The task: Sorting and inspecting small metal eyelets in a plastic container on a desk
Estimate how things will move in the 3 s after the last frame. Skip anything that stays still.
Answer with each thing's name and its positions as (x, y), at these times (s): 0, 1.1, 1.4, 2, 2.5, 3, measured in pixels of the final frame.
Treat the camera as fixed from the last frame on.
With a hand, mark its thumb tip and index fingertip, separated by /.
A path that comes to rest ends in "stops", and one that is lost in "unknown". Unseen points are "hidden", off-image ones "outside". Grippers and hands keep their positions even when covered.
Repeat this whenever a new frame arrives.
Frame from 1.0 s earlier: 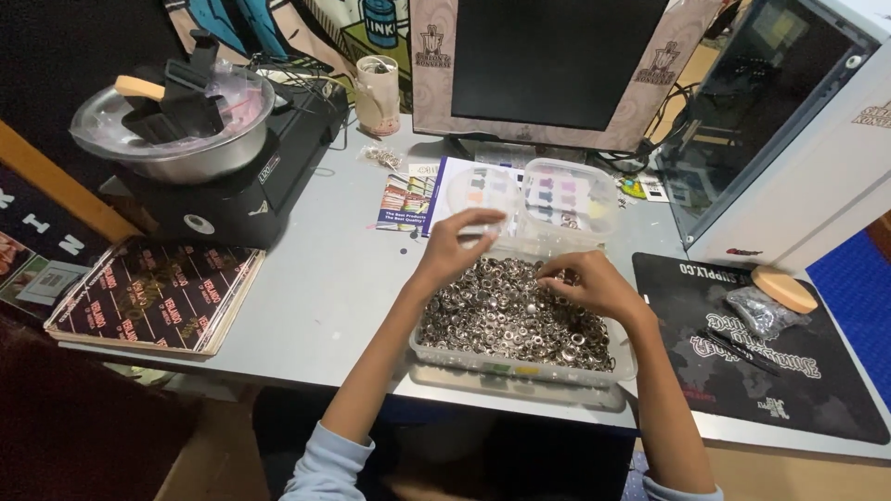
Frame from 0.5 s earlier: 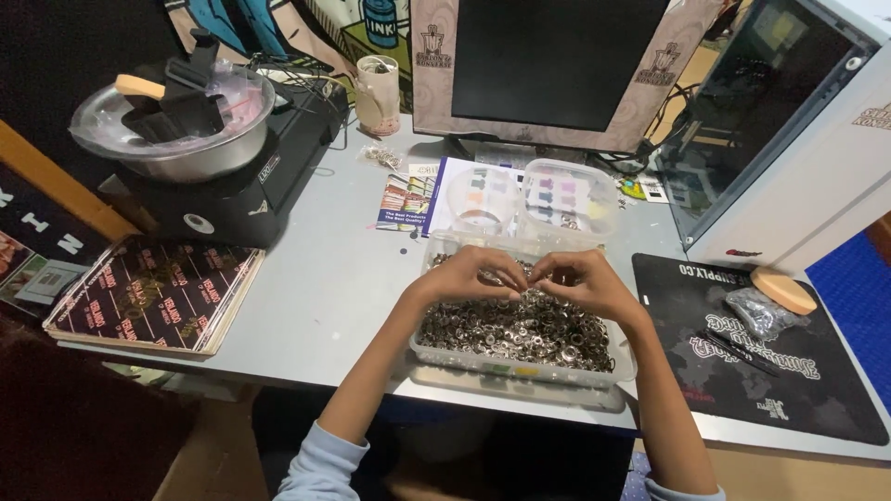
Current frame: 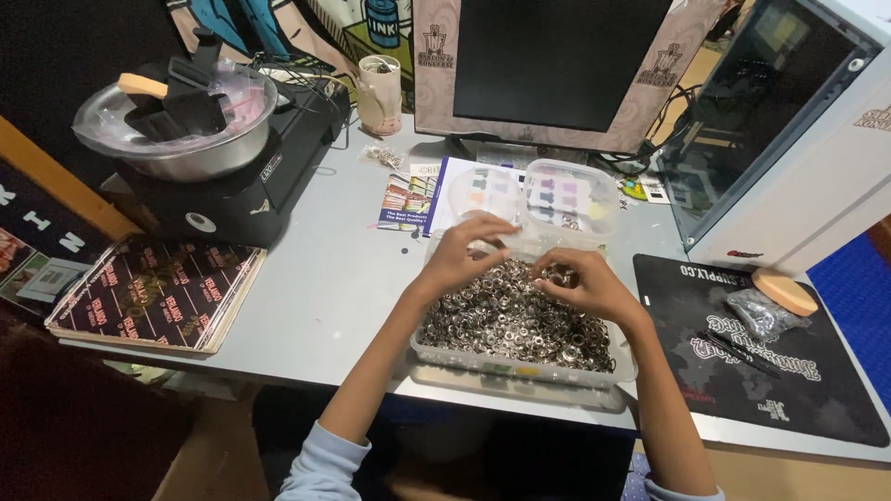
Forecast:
left hand: (512, 256)/(517, 232) (516, 286)/(522, 273) (519, 301)/(528, 283) stops

